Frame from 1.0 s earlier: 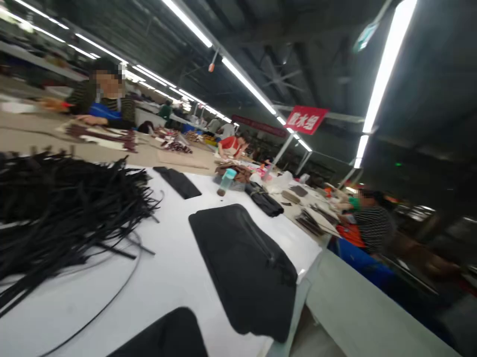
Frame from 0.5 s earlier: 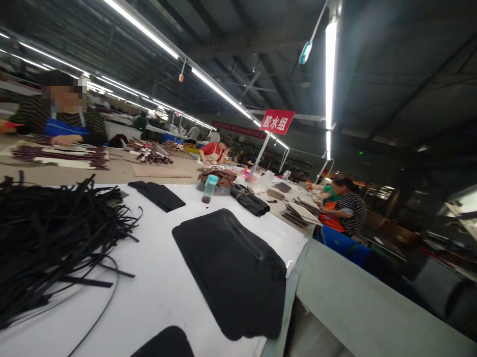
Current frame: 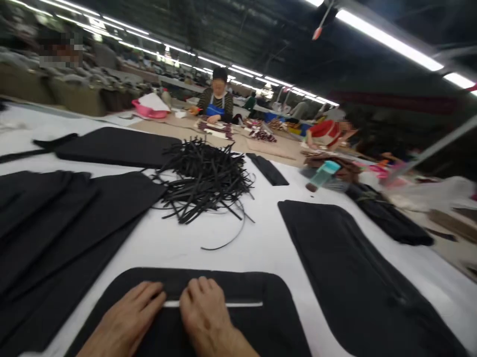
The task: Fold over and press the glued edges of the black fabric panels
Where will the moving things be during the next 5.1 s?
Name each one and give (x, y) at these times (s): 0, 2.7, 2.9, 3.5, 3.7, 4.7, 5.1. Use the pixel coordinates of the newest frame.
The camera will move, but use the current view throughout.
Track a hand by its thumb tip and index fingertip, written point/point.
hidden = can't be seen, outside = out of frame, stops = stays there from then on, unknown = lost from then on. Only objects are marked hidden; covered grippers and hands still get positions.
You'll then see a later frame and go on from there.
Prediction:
black fabric panel with slot: (192, 322) hidden (191, 305) (185, 332) (184, 331) hidden hidden

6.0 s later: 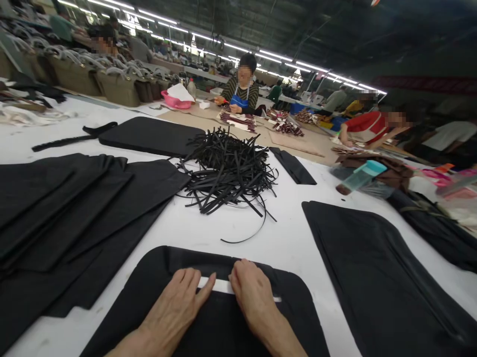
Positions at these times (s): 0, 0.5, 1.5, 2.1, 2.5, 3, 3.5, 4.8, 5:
black fabric panel with slot: (212, 315) (199, 319) (217, 323) (216, 321) (212, 318) (212, 311) (212, 309) (202, 318) (200, 319)
left hand: (195, 293)/(214, 276) (148, 280)/(178, 266) (201, 295)/(222, 284) (214, 302)/(233, 284) (227, 304)/(237, 285) (238, 301)/(254, 284) (246, 304)/(258, 286) (190, 318)/(205, 298) (169, 319)/(191, 295)
right hand: (237, 274)/(233, 279) (236, 277)/(233, 284) (262, 288)/(258, 291) (265, 281)/(262, 287) (268, 279)/(264, 287) (277, 291)/(275, 288) (280, 291)/(281, 291) (248, 293)/(251, 303) (210, 285)/(210, 292)

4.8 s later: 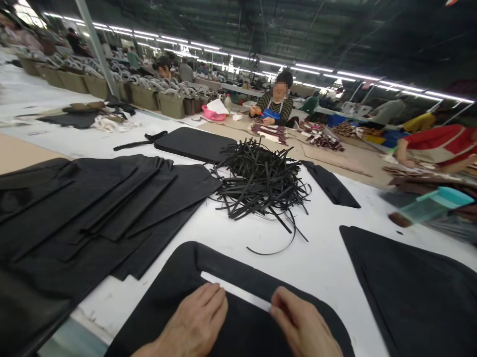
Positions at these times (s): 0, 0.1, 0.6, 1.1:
black fabric panel with slot: (227, 319) (226, 319) (231, 320) (245, 326)
left hand: (216, 315)/(231, 301) (198, 310)/(218, 294) (197, 313)/(215, 297) unknown
right hand: (275, 309)/(278, 321) (237, 289)/(237, 296) (202, 266)/(210, 269) (237, 283)/(235, 270)

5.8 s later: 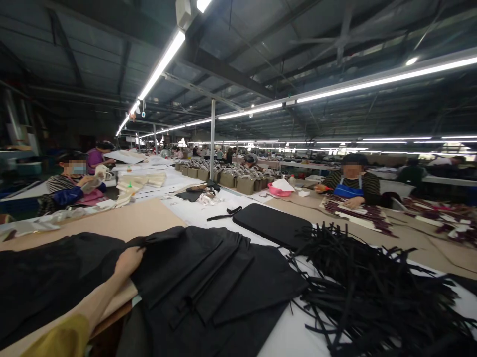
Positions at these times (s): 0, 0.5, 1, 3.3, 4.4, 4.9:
black fabric panel with glue strip: (164, 273) (226, 356) outside hidden hidden outside
left hand: (155, 254)/(152, 251) outside unknown

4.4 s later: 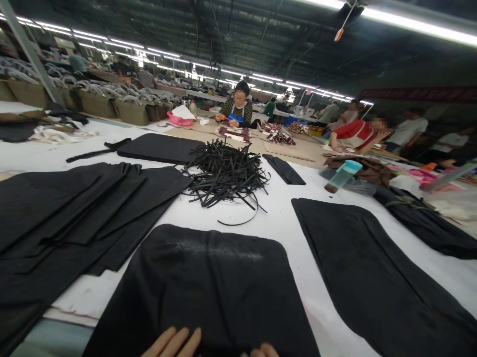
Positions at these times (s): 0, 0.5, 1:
black fabric panel with glue strip: hidden (205, 297) (216, 294)

